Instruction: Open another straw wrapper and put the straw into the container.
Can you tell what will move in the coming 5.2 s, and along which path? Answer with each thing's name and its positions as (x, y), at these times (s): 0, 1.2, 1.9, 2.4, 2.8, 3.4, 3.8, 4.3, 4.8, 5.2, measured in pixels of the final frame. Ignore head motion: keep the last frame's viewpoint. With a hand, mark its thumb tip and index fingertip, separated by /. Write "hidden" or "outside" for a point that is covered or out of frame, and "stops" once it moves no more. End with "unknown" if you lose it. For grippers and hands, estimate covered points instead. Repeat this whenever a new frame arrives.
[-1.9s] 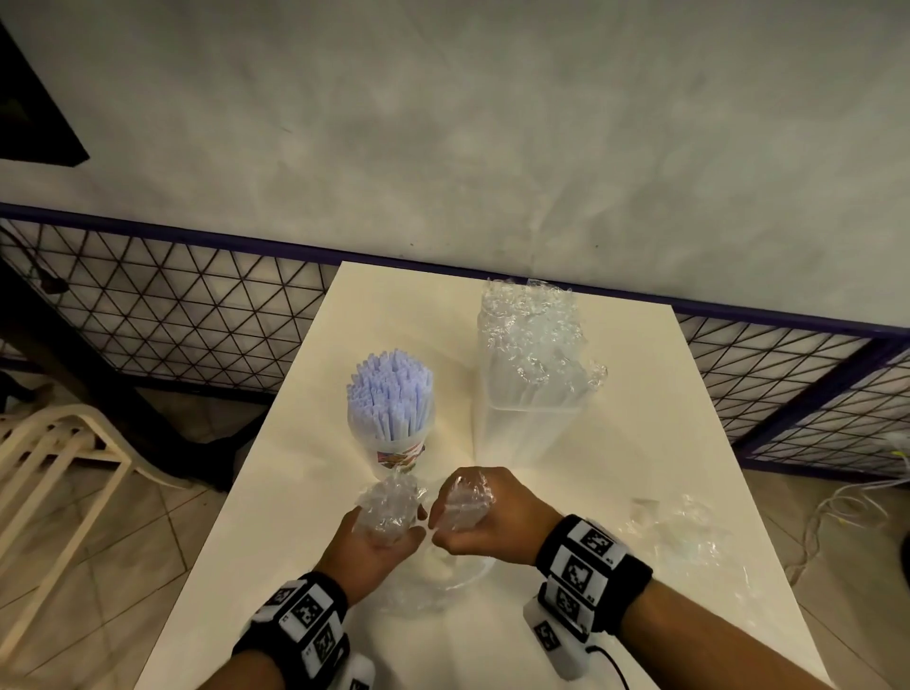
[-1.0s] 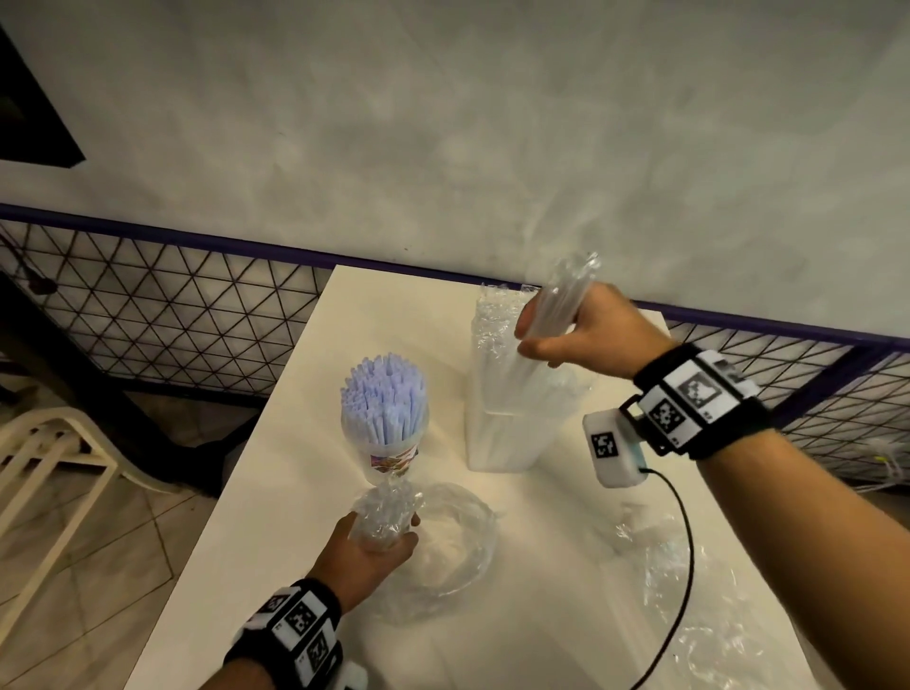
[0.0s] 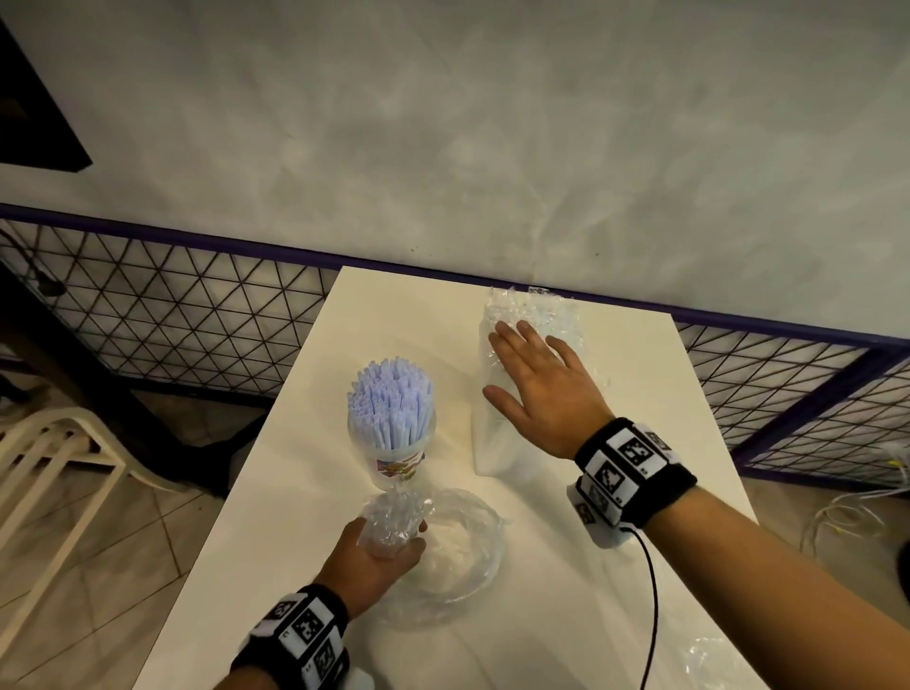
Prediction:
bundle of clear wrapped straws: hidden hidden hidden hidden (442, 500) (462, 503) (582, 337) (600, 321) (599, 320) (592, 328)
left hand: (422, 547)/(423, 531) (424, 548)/(422, 532) (428, 546)/(426, 530) (449, 549)/(443, 506) (441, 553)/(435, 524) (420, 532)/(431, 508) (418, 532)/(430, 510) stops
right hand: (492, 384)/(493, 335) (463, 355)/(501, 335) (490, 357)/(491, 322) (400, 549)/(394, 501) (422, 532)/(421, 513) (428, 529)/(442, 504) (546, 348)/(556, 330) (572, 332)/(579, 314) (578, 338)/(574, 303) (569, 348)/(562, 321)

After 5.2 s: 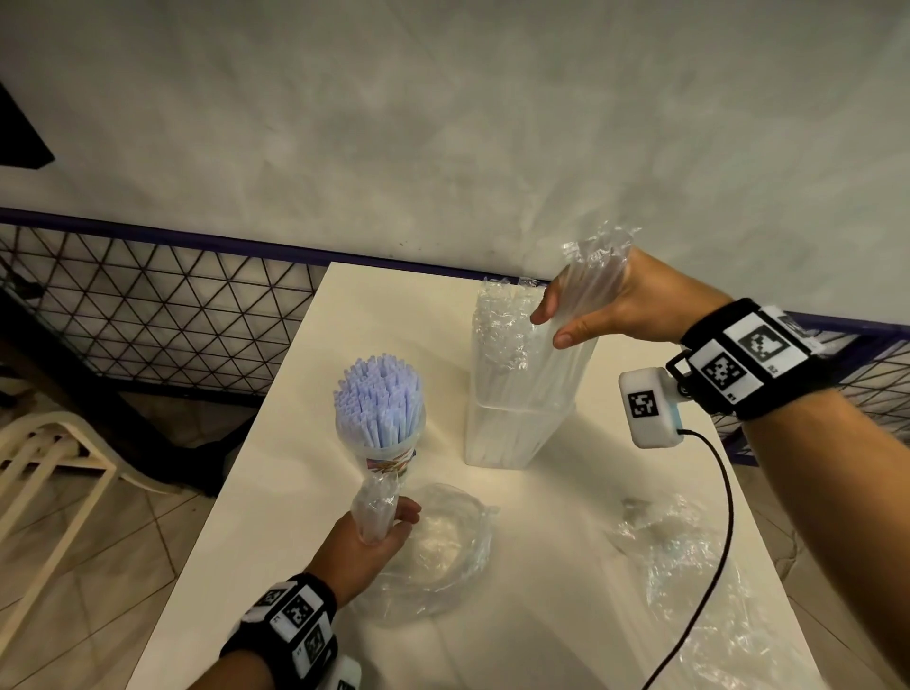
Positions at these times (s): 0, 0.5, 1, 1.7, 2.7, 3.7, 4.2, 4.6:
bundle of clear wrapped straws: (580, 320) (580, 323) (585, 317) (565, 335) hidden hidden hidden hidden
bundle of clear wrapped straws: (374, 509) (373, 509) (375, 510) (373, 509) (376, 512) (391, 505) (443, 489) hidden
left hand: (407, 529)/(420, 514) (407, 531)/(420, 517) (408, 531)/(419, 519) (407, 531)/(418, 520) (406, 534)/(417, 524) (416, 530)/(420, 519) (407, 573)/(412, 508) unknown
right hand: (557, 341)/(549, 313) (559, 353)/(560, 326) (575, 354)/(561, 334) (548, 387)/(533, 327) (504, 377)/(525, 313) (393, 536)/(376, 453) (418, 515)/(428, 495) unknown

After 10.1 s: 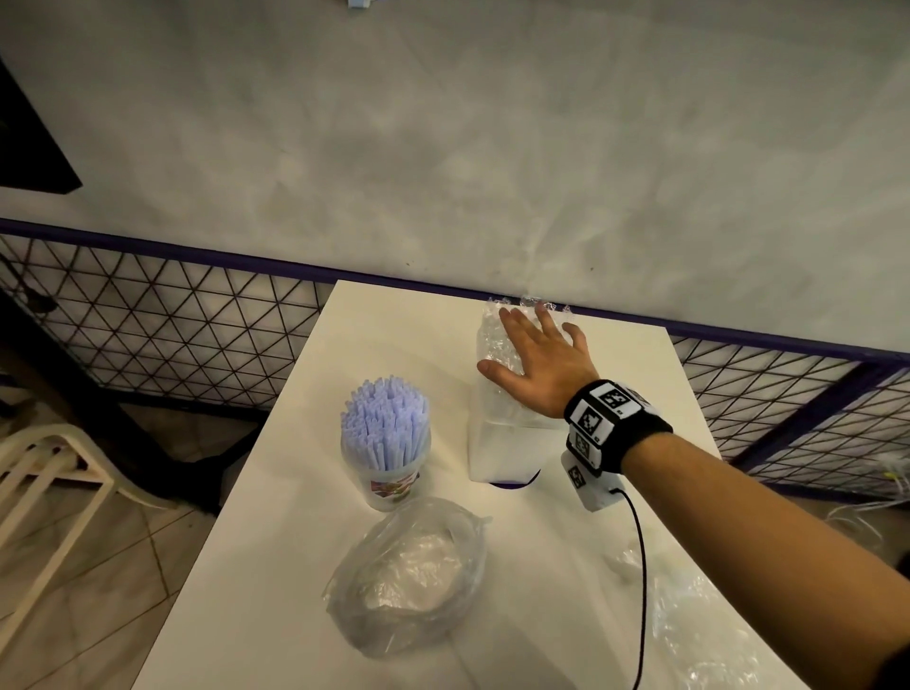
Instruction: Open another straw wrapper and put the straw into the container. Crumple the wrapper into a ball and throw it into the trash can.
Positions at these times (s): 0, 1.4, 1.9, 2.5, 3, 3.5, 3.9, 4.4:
translucent plastic bag: (407, 575) (407, 575) (407, 575) (407, 575) (441, 556) (496, 525) (529, 521) (554, 523)

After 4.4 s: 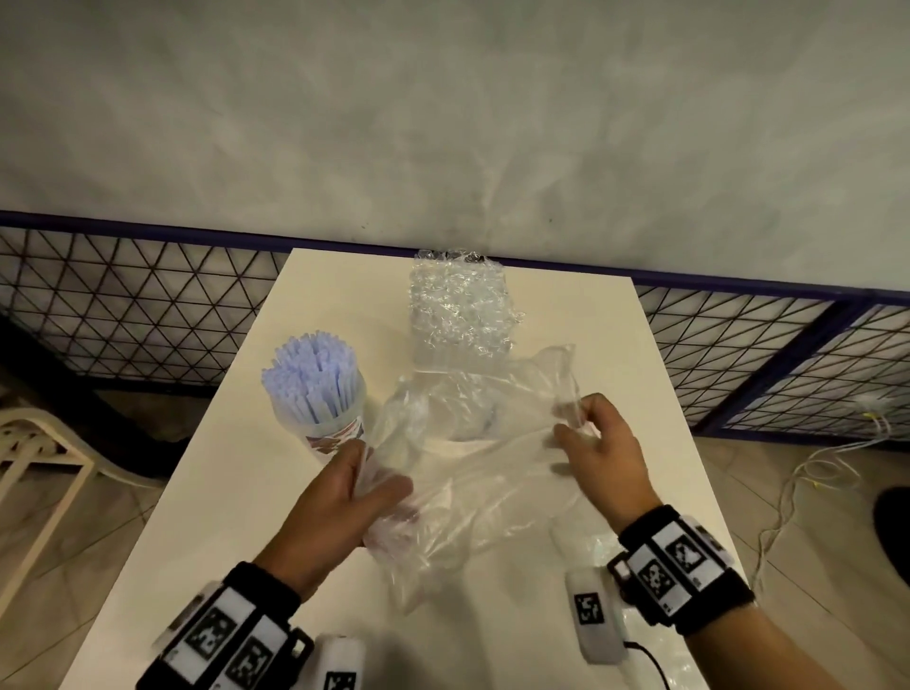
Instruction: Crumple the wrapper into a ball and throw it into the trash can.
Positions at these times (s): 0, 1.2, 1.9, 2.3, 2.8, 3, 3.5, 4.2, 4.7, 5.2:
translucent plastic bag: (472, 462) (501, 482) (485, 466) (504, 523) (484, 515) (488, 521) (541, 544) (447, 505) (388, 509) (463, 519)
clear crinkled plastic wrapper: (631, 543) (631, 543) (631, 543) (631, 543) (631, 543) (621, 570) (612, 522) (495, 510) (420, 502) (492, 503)
left hand: (410, 487)/(399, 456) (432, 468)/(463, 459) (473, 497)/(472, 441) (471, 542)/(521, 541) (470, 526)/(486, 502) (497, 519)/(488, 510) (557, 510)/(562, 526) (447, 477)/(462, 490) (400, 487)/(409, 499) (480, 490)/(488, 513)
right hand: (556, 427)/(570, 429) (523, 457)/(543, 460) (498, 465)/(497, 417) (505, 507)/(501, 457) (651, 568)/(693, 525) (649, 548)/(662, 553) (651, 499)/(636, 471) (571, 437)/(549, 409) (486, 458)/(477, 440) (521, 418)/(518, 382)

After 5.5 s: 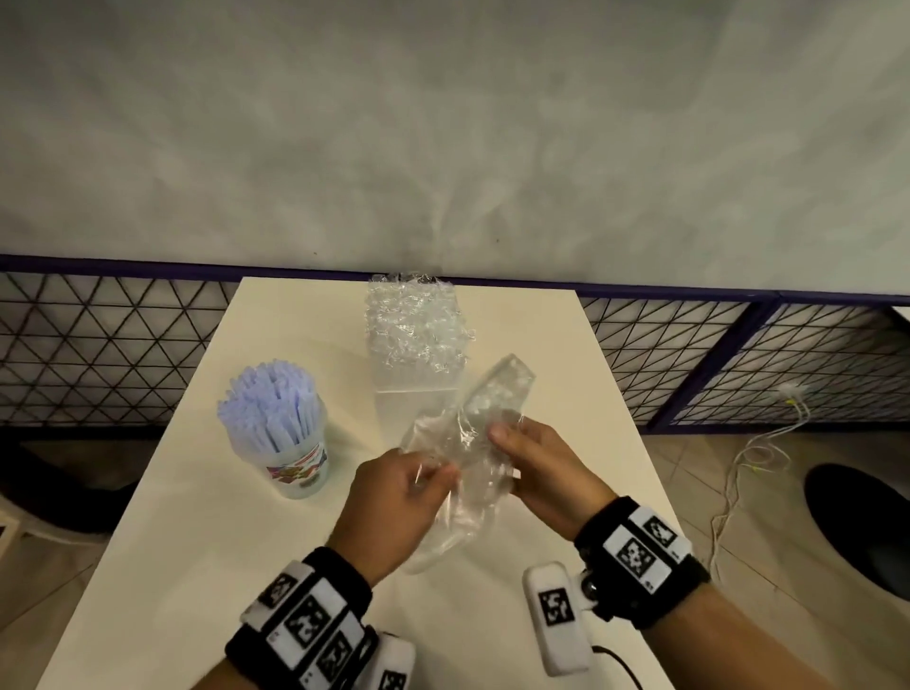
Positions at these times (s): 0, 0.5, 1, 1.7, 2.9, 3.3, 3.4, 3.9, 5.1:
translucent plastic bag: (452, 484) (461, 509) (467, 479) (455, 462) hidden hidden hidden hidden hidden
clear crinkled plastic wrapper: (466, 462) (475, 510) (475, 481) (437, 476) hidden hidden hidden hidden hidden
left hand: (458, 469)/(454, 482) (437, 425)/(485, 476) (470, 507)/(449, 424) (461, 476)/(470, 436) unknown
right hand: (485, 434)/(467, 429) (499, 449)/(459, 429) (477, 489)/(474, 407) (445, 453)/(456, 418) unknown

